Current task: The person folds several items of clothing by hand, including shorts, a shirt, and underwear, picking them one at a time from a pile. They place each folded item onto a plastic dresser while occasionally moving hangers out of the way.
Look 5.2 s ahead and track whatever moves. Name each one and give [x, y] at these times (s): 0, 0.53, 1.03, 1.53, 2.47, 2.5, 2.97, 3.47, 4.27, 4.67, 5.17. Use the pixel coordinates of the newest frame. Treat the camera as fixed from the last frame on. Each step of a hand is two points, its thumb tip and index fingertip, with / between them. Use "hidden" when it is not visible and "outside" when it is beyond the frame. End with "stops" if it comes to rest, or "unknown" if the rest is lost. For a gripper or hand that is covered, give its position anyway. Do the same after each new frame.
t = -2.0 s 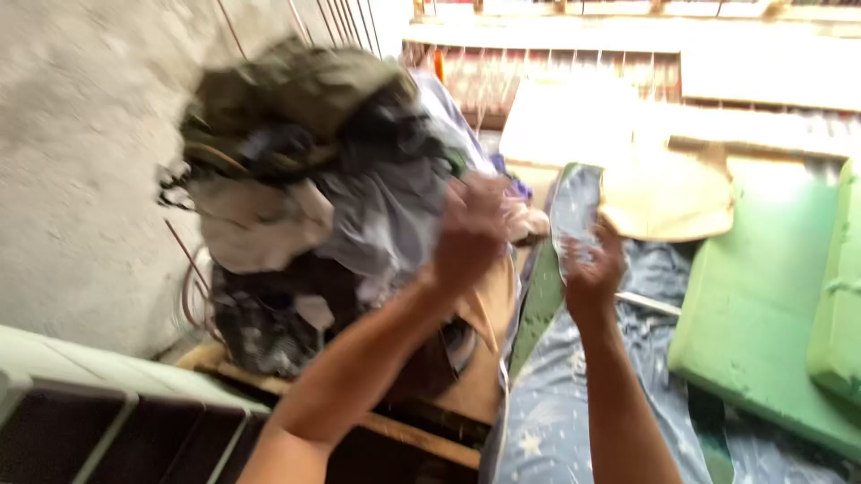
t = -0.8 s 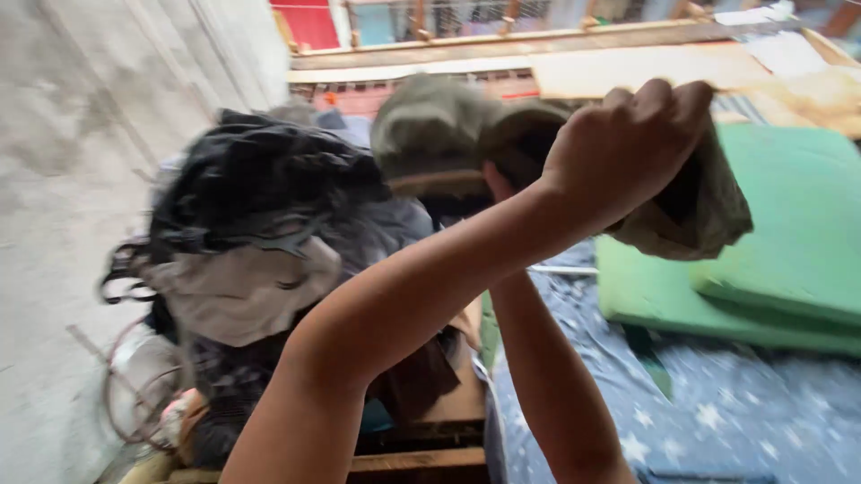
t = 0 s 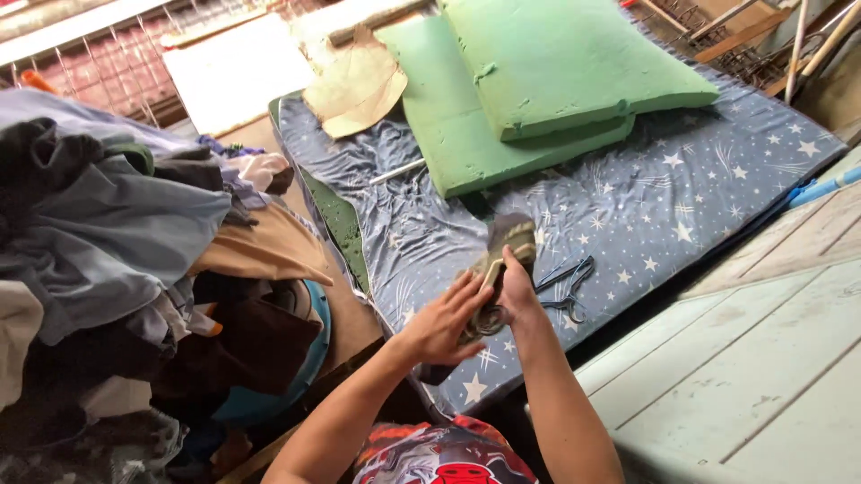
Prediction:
olive green shorts: [495, 280] [481, 308] [462, 354] [451, 338] [464, 281] [459, 284] [431, 321] [380, 408] [431, 272] [457, 182] [450, 252]
black plastic hanger: hidden [460, 315] [564, 236] [602, 246] [536, 296] stops
left hand: [481, 347]/[485, 284] [460, 306]/[474, 295] [476, 250]/[489, 239] [576, 289]/[599, 274] [424, 278]/[412, 262] [430, 280]/[412, 258] [412, 289]/[437, 293] [369, 363]/[360, 364] [398, 330]/[391, 325] [423, 320]/[411, 318] [408, 305]/[402, 306]
right hand: [504, 245]/[473, 255] [523, 288]/[523, 268] [495, 334]/[488, 328] [477, 372]/[481, 362] [476, 288]/[461, 263] [471, 293]/[457, 268] [470, 319]/[459, 310] [488, 193]/[482, 207] [510, 276]/[504, 263] [485, 180]/[491, 168] [518, 251]/[503, 227]

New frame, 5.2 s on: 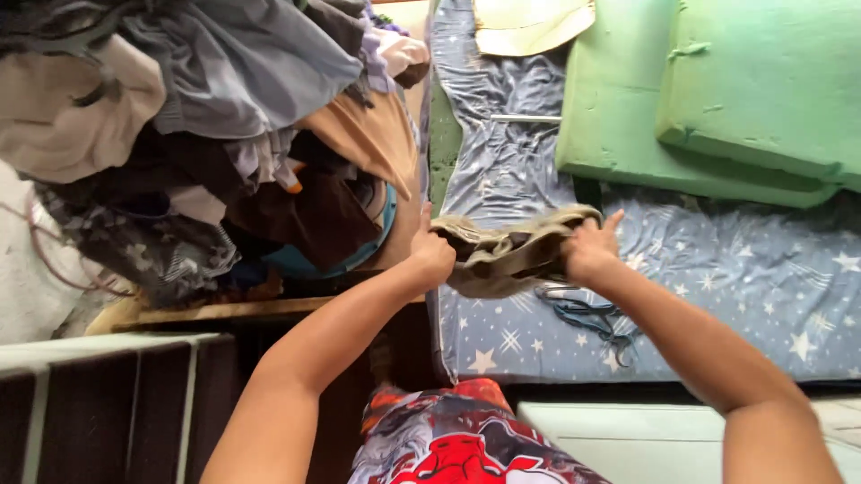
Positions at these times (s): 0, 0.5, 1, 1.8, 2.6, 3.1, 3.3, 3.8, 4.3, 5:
olive green shorts: [509, 253] [524, 259] [527, 253] [549, 277] [478, 266] [519, 286] [507, 271] [534, 241] [531, 228] [479, 231]
left hand: [442, 281]/[436, 278] [499, 365]/[494, 351] [450, 280]/[444, 277] [490, 301]/[489, 291] [580, 329]/[588, 319] [482, 225]/[491, 216] [442, 204]/[454, 206] [463, 250]/[455, 242] [447, 245]/[466, 234] [485, 138]/[488, 134]
right hand: [576, 284]/[575, 252] [555, 223]/[552, 215] [560, 232]/[558, 222] [562, 266]/[560, 254] [523, 271]/[531, 264] [525, 290]/[528, 271] [544, 287]/[536, 285] [603, 230]/[624, 197] [618, 212]/[618, 208] [557, 165]/[551, 137]

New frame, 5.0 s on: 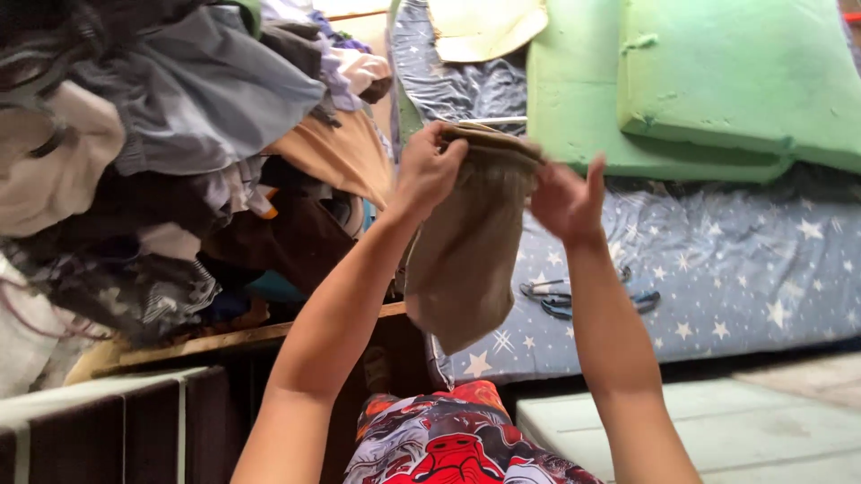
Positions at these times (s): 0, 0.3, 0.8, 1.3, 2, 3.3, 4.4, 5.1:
olive green shorts: [468, 235] [440, 224] outside outside outside outside hidden hidden
dark gray shorts: [67, 34] [67, 34] [67, 34] hidden hidden hidden [67, 32] outside
dark gray plastic hanger: hidden hidden hidden hidden hidden hidden [71, 109] outside
left hand: [466, 144]/[468, 140] [392, 193]/[374, 166] outside outside outside outside [62, 118]/[67, 109] outside
right hand: [538, 166]/[530, 139] [454, 206]/[447, 170] outside outside outside outside [143, 81]/[138, 45] outside

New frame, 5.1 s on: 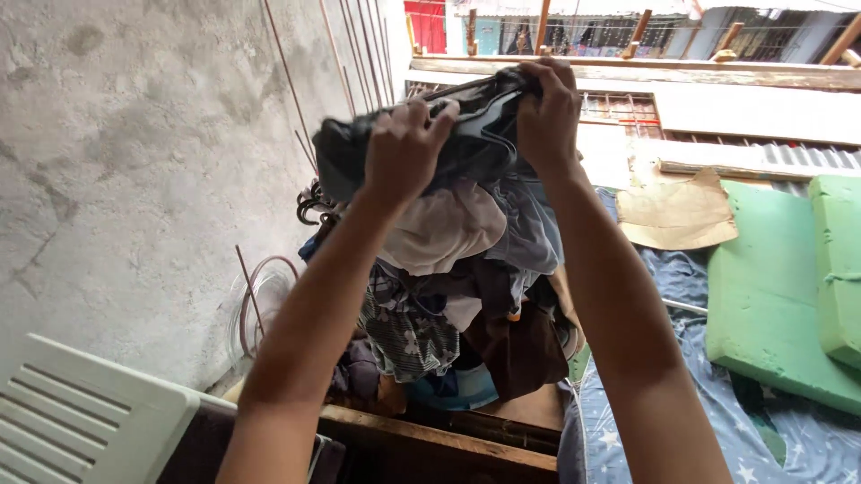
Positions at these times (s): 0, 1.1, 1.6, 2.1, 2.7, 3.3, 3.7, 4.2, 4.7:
dark gray shorts: [424, 141] outside outside outside [778, 481] [760, 447] [736, 461] [718, 426] [745, 450]
dark gray plastic hanger: [474, 124] [832, 449] outside outside outside stops
left hand: [433, 122]/[451, 103] [771, 455]/[775, 459] outside outside [720, 469]/[715, 465] [700, 405]/[693, 405] outside [662, 461]/[658, 454] [686, 405]/[677, 390]
right hand: [539, 94]/[532, 62] outside outside outside outside/[860, 469] [848, 467]/[825, 446] [830, 443]/[812, 432] [788, 472]/[780, 470] outside

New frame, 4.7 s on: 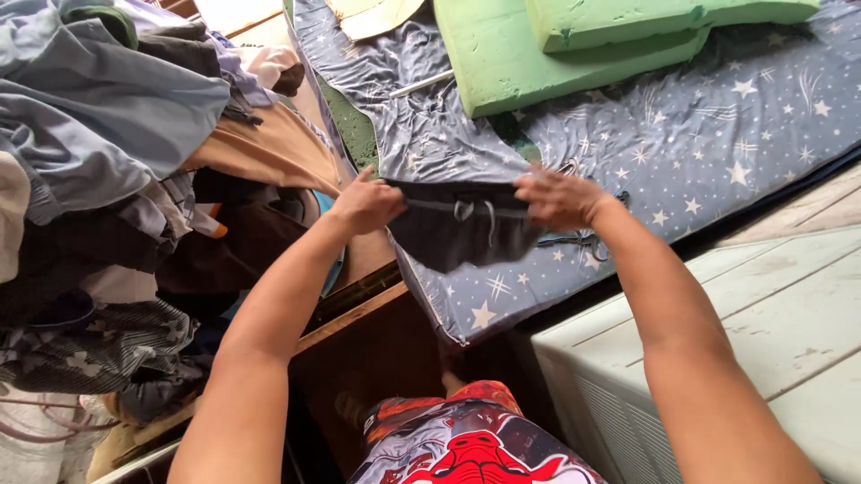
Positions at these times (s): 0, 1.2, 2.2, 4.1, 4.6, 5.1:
dark gray shorts: [460, 226] [461, 220] [474, 240] hidden outside outside
left hand: [406, 220]/[399, 209] [412, 232]/[407, 229] [472, 260]/[488, 247] unknown
right hand: [532, 214]/[544, 206] [520, 196]/[522, 192] [489, 198]/[475, 175] unknown

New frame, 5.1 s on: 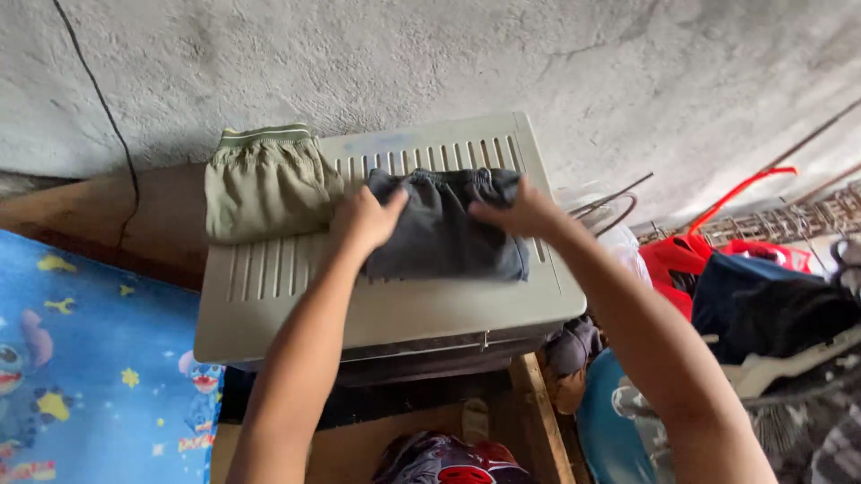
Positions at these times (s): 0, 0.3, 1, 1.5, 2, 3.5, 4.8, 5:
dark gray shorts: [444, 226] [433, 221] [263, 140] [218, 143] hidden hidden hidden hidden
left hand: [405, 195]/[369, 196] [391, 203]/[384, 197] [281, 182]/[262, 140] [391, 192]/[391, 133] [801, 384]/[782, 365] outside outside outside
right hand: [474, 215]/[519, 184] [470, 201]/[471, 189] [280, 185]/[297, 141] [391, 178]/[407, 137] outside outside outside outside

